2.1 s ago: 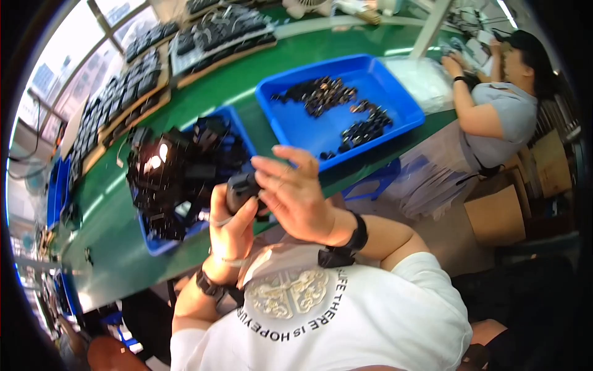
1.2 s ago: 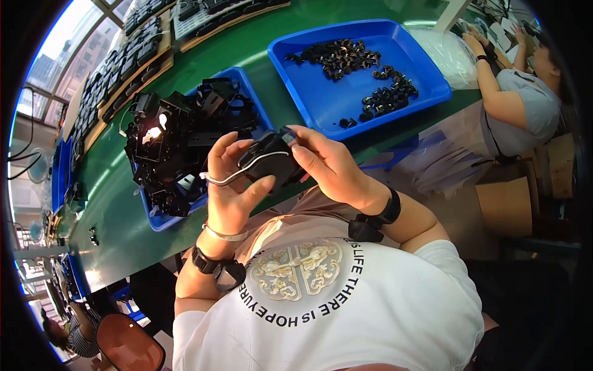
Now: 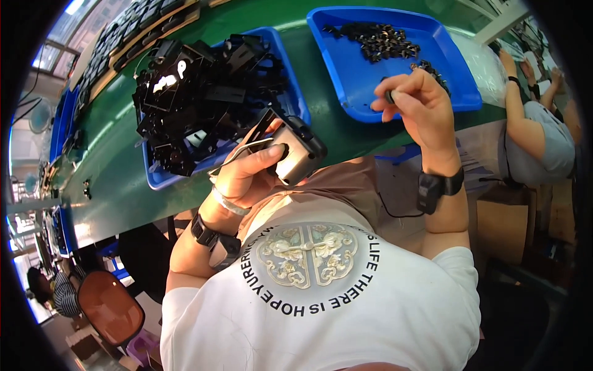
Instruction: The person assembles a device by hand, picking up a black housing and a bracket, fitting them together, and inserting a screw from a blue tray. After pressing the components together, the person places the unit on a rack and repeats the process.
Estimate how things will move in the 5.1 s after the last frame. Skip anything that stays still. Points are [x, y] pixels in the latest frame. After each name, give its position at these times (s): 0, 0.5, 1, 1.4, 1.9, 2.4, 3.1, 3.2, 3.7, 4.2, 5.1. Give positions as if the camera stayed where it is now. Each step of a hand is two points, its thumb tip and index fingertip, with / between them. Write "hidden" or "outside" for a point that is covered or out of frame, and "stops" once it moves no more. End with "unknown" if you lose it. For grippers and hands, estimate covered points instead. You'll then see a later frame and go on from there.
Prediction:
black wired housing with bracket attached: [295, 151] [285, 160] [283, 160] [281, 152] [275, 151] [265, 145] [277, 145] [272, 138] [244, 123] [238, 124] [246, 115]
black knob screw: [390, 96] [319, 141] [310, 148] [318, 146] [307, 142] [302, 136] [295, 126] [294, 124] [257, 106] [259, 108] [251, 98]
left hand: [280, 150]/[287, 119] [279, 162]/[272, 131] [284, 162]/[271, 127] [292, 168]/[266, 128] [285, 162]/[262, 128] [278, 160]/[254, 126] [290, 163]/[277, 132] [280, 155]/[263, 128] [255, 134]/[232, 117] [252, 132]/[231, 116] [257, 124]/[235, 108]
right hand: [394, 93]/[394, 95] [324, 150]/[319, 136] [312, 153]/[313, 144] [312, 146]/[324, 147] [304, 144]/[315, 138] [295, 138]/[298, 129] [297, 124]/[297, 122] [301, 131]/[293, 118] [279, 165]/[269, 107] [279, 190]/[260, 127] [286, 153]/[280, 82]

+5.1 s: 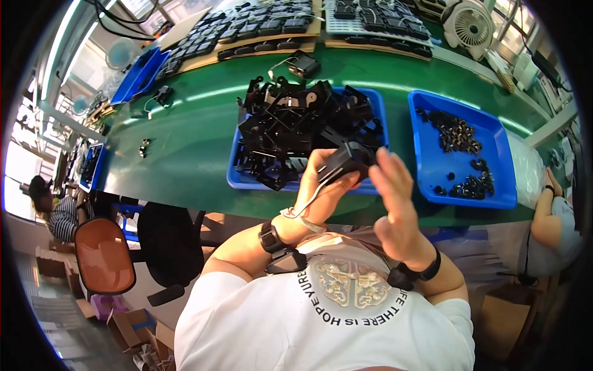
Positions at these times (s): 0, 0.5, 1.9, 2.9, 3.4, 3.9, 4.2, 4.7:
black wired housing with bracket attached: [347, 163] [350, 160] [354, 163] [358, 170] [359, 186] [368, 192] [367, 190] [373, 181]
left hand: [355, 174]/[339, 153] [360, 175]/[343, 154] [360, 174]/[346, 153] [364, 182]/[349, 158] [365, 196]/[355, 166] [355, 194]/[357, 162] [347, 187]/[352, 160] [356, 176]/[362, 149]
right hand: [380, 206]/[391, 152] [378, 211]/[383, 154] [389, 214]/[389, 156] [384, 217]/[396, 160] [384, 201]/[382, 169] [384, 202]/[386, 168] [386, 202]/[386, 167] [393, 193]/[393, 157]

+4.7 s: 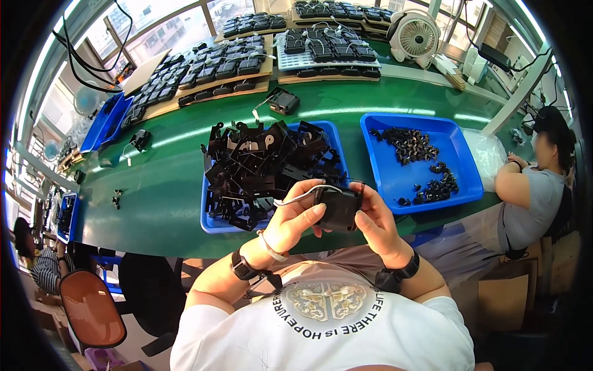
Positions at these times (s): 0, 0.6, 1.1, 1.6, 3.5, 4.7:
black wired housing with bracket attached: [337, 209] [335, 197] [342, 198] [345, 193] hidden [374, 101]
black housing with white wire: hidden hidden hidden hidden [325, 54] [325, 138]
left hand: [320, 207]/[322, 182] [311, 187]/[323, 166] [319, 193]/[328, 169] [323, 198]/[328, 167] [334, 272]/[352, 258] [315, 217]/[330, 169]
right hand: [357, 216]/[352, 183] [363, 202]/[354, 173] [369, 203]/[358, 176] [373, 191]/[360, 170] [321, 54]/[333, 55] [330, 159]/[331, 108]

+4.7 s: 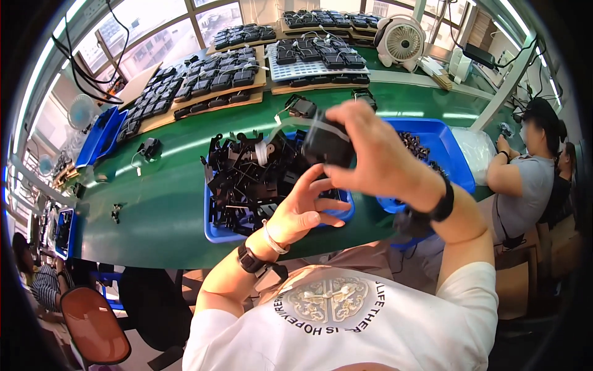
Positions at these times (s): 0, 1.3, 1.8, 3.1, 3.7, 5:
black housing with white wire: [328, 143] [262, 261] [264, 262] [295, 232] [305, 235] [267, 238]
black U-shaped metal bracket: hidden [330, 204] [331, 189] [338, 232] [330, 241] [274, 250]
left hand: [322, 217]/[332, 172] [246, 268]/[262, 246] [251, 269]/[265, 246] [285, 227]/[291, 217] [295, 229]/[295, 218] [266, 245]/[252, 222]
right hand: [332, 162]/[333, 114] [349, 210]/[349, 202] [342, 194]/[342, 188] [333, 251]/[332, 206] [324, 251]/[321, 215] [400, 190]/[401, 184]

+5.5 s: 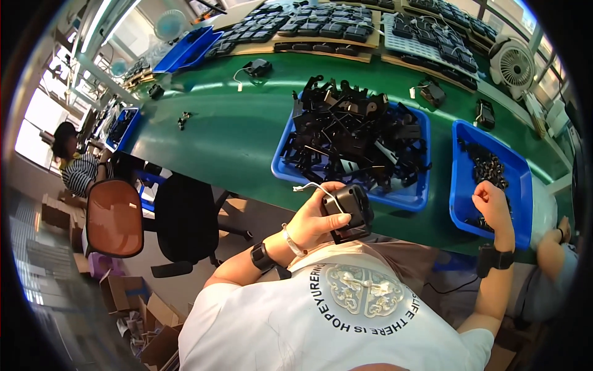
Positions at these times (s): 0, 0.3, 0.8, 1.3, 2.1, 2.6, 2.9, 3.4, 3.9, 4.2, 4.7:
black housing with white wire: [348, 208] [354, 197] [355, 207] [356, 205] [365, 202] [364, 199] [360, 194] [361, 196] [363, 200] [362, 199] [361, 192]
black U-shaped metal bracket: [355, 229] [358, 222] [357, 237] [358, 234] [366, 232] [365, 229] [361, 225] [361, 228] [364, 231] [362, 231] [367, 222]
black knob screw: hidden [454, 186] [384, 209] [380, 207] [390, 205] [389, 205] [386, 202] hidden hidden hidden [385, 198]
left hand: [347, 216]/[344, 185] [350, 208]/[349, 177] [355, 221]/[353, 185] [356, 218]/[355, 185] [375, 222]/[362, 184] [376, 217]/[363, 182] [373, 209]/[359, 177] [372, 213]/[359, 179] [373, 216]/[361, 182] [374, 220]/[360, 185] [372, 208]/[360, 175]
right hand: [474, 200]/[478, 199] [458, 187]/[462, 182] [385, 216]/[389, 205] [378, 214]/[384, 205] [382, 201]/[393, 206] [387, 207]/[396, 207] [389, 204]/[396, 205] [381, 208]/[393, 200] [379, 210]/[395, 209] [382, 210]/[396, 211] [397, 205]/[386, 190]

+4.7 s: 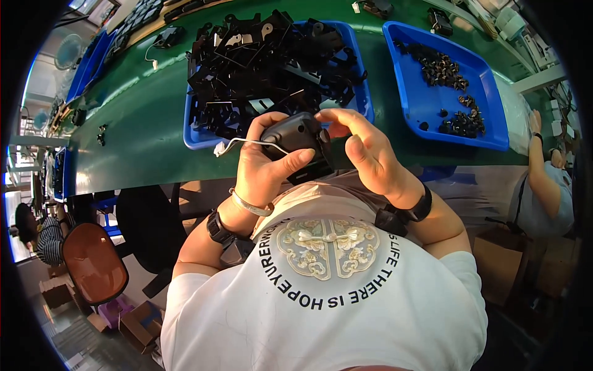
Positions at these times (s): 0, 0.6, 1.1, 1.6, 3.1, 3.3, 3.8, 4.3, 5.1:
black housing with white wire: [293, 138] [283, 129] [287, 130] [282, 131] [312, 152] [302, 137] [319, 170] [324, 174] [322, 177]
black U-shaped metal bracket: [312, 172] [309, 157] [312, 156] [316, 152] [330, 182] [314, 168] [343, 200] [311, 145] [305, 153]
black knob screw: [324, 135] [309, 118] [315, 120] [309, 120] hidden [320, 131] hidden hidden hidden
left hand: [311, 153]/[287, 118] [301, 143]/[274, 121] [302, 143]/[276, 124] [302, 140]/[275, 122] [328, 174]/[305, 138] [319, 161]/[296, 125] [321, 197]/[317, 156] [315, 177]/[322, 143] [312, 186]/[317, 150]
right hand: [340, 141]/[324, 125] [345, 199]/[322, 132] [337, 193]/[314, 132] [346, 172]/[320, 120] [328, 146]/[326, 125] [331, 158]/[334, 122] [331, 182]/[331, 149] [370, 88]/[376, 85] [423, 122]/[424, 117]

